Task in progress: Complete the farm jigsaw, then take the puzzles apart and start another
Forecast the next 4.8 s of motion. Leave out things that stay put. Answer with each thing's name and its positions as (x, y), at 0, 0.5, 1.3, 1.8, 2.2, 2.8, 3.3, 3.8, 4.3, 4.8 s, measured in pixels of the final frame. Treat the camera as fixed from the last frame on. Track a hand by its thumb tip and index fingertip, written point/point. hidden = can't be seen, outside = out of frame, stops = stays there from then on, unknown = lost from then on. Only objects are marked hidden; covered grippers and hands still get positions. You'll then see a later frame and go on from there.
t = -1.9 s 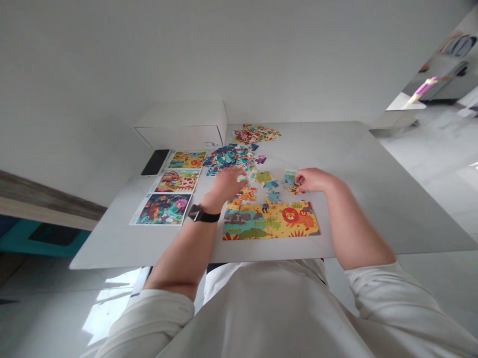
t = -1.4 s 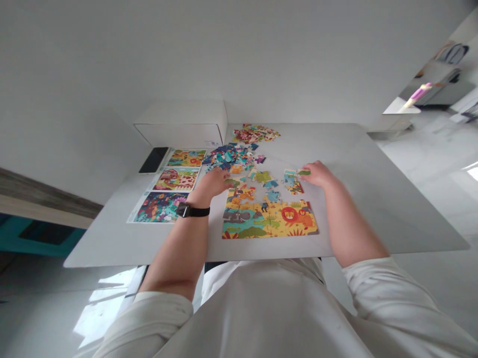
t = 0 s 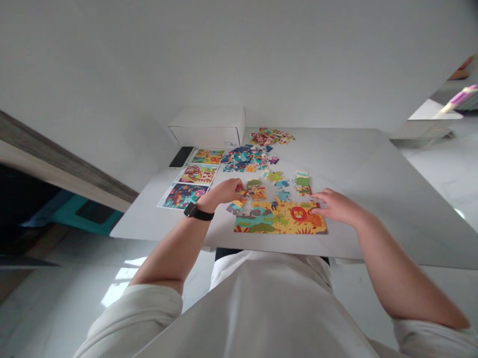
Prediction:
yellow safari jigsaw puzzle: (281, 218) (281, 218) (292, 215) (302, 209) (292, 213) (286, 216) (284, 213) (290, 203) (295, 193) (285, 193)
left hand: (243, 199)/(242, 191) (229, 206)/(226, 197) (274, 219)/(275, 207) (305, 217)/(300, 207) (287, 198)/(285, 195) (277, 211)/(276, 196) (276, 200)/(279, 195) (274, 183)/(275, 177) (284, 210)/(286, 193) (276, 199)/(282, 184)
right hand: (311, 210)/(307, 200) (313, 214)/(313, 203) (309, 195)/(310, 195) (306, 174)/(306, 172) (298, 173)/(299, 173) (300, 213)/(300, 203) (300, 210)/(299, 201) (297, 192)/(298, 186) (306, 174)/(305, 166) (289, 193)/(287, 187)

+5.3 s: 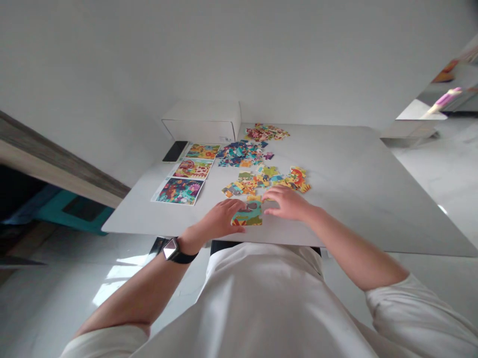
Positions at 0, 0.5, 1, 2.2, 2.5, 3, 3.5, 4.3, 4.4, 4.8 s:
yellow safari jigsaw puzzle: (282, 181) (282, 181) (274, 182) (274, 187) (276, 187) (286, 193) (282, 192) (280, 196) stops
teal and green puzzle section: (249, 212) (238, 210) (237, 199) (255, 195) hidden hidden hidden hidden hidden hidden
left hand: (245, 227)/(247, 210) (240, 212)/(243, 210) (235, 197)/(243, 191) (254, 205)/(256, 187) (257, 205)/(264, 189) (269, 205)/(276, 193) (267, 181)/(263, 168) (279, 173)/(271, 164) (280, 173)/(272, 166) (286, 177)/(279, 166)
right hand: (266, 210)/(263, 202) (255, 213)/(250, 210) (259, 197)/(253, 196) (299, 175)/(300, 170) (292, 179)/(292, 168) (277, 173)/(278, 170) (289, 178)/(294, 173) (293, 196)/(298, 187) stops

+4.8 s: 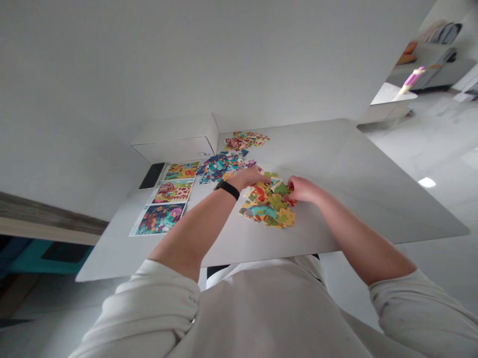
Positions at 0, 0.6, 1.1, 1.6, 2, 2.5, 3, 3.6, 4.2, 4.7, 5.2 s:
yellow safari jigsaw puzzle: (269, 203) (268, 200) (271, 207) (268, 197) (271, 190) (277, 171) (276, 163) (273, 160) (276, 156) (281, 158) (281, 157)
left hand: (271, 184)/(263, 173) (260, 174)/(256, 162) (252, 193)/(250, 177) (266, 219)/(264, 197) (267, 216)/(266, 187) (274, 185)/(275, 165) (269, 176)/(267, 154) (257, 170)/(257, 160) (269, 159)/(265, 151) (280, 155)/(274, 147) (286, 167)/(275, 150)
right hand: (282, 201)/(286, 189) (283, 180)/(286, 176) (268, 181)/(268, 179) (272, 218)/(267, 200) (272, 208)/(270, 183) (277, 181)/(276, 163) (277, 175)/(276, 156) (282, 176)/(280, 155) (284, 167)/(282, 150) (279, 150)/(277, 146) (283, 168)/(283, 151)

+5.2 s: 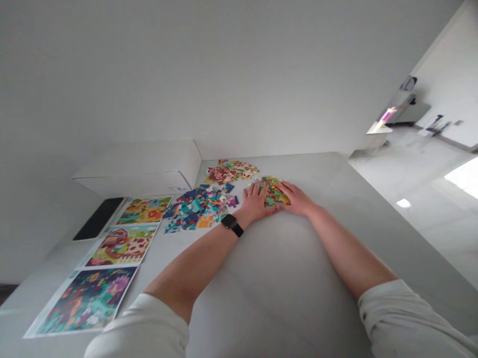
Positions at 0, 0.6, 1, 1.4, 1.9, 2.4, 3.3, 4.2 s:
pile of dark blue puzzle pieces: (198, 207) (198, 207) (204, 208) (209, 206) (209, 207) (207, 207) (210, 215) (212, 215)
left hand: (279, 209)/(267, 185) (257, 210)/(252, 190) (191, 214)/(186, 199) (198, 202)/(194, 193) (204, 206)/(201, 198) (202, 204)/(198, 195) (217, 196)/(215, 190) (200, 204)/(202, 200)
right hand: (276, 207)/(276, 186) (279, 209)/(282, 186) (273, 201)/(272, 186) (222, 200)/(225, 188) (216, 206)/(224, 193) (214, 211)/(223, 196) (214, 210)/(223, 197) (219, 204)/(226, 197)

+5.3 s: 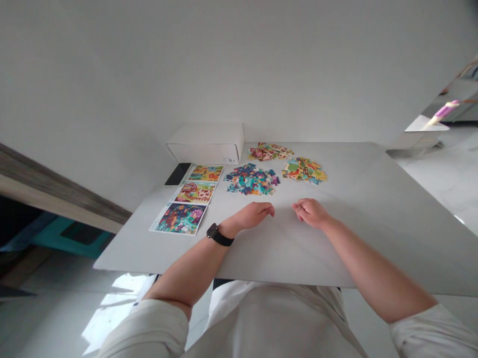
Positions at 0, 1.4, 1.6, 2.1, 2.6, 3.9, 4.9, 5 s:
purple puzzle piece: (276, 181) (276, 181) (275, 180) (278, 187) (284, 196) (281, 209) (277, 199) (278, 201)
left hand: (270, 210)/(271, 217) (268, 209)/(272, 197) (267, 208)/(271, 197) (261, 198)/(266, 193) (264, 195)/(263, 200) (275, 209)/(271, 213) (272, 203)/(268, 208) (273, 204)/(269, 209)
right hand: (290, 204)/(300, 220) (287, 192)/(283, 187) (281, 184)/(276, 178) (278, 188)/(278, 180) (286, 195)/(287, 196) (281, 199)/(281, 203) (281, 208)/(278, 200) (282, 208)/(278, 201)

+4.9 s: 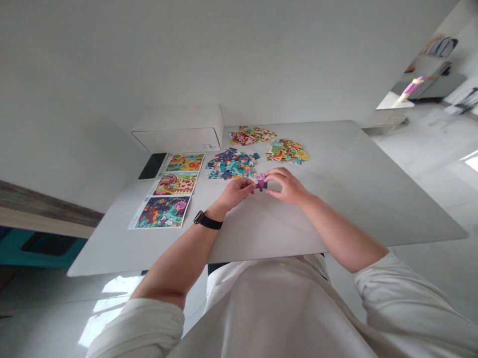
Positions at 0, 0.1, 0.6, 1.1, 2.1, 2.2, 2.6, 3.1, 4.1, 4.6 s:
purple puzzle piece: (261, 182) (262, 183) (276, 186) stops
dark blue puzzle piece: (256, 156) (256, 156) (256, 156) (256, 156) (256, 156) (256, 156) (256, 156) (256, 156) (257, 151) (271, 159)
left hand: (257, 186)/(254, 192) (258, 187)/(254, 192) (252, 186)/(251, 183) (248, 175)/(248, 162) (248, 163)/(249, 157) (255, 174)/(258, 169) (270, 205)/(276, 194) (254, 189)/(257, 182) (249, 189)/(248, 191) (246, 173)/(243, 182)
right hand: (266, 191)/(263, 183) (267, 190)/(262, 184) (279, 190)/(274, 187) (279, 193)/(273, 189) (279, 193)/(273, 190) (280, 193)/(274, 190) (281, 192)/(277, 192) (278, 179)/(275, 177) (257, 154)/(254, 149) (267, 157)/(266, 154)

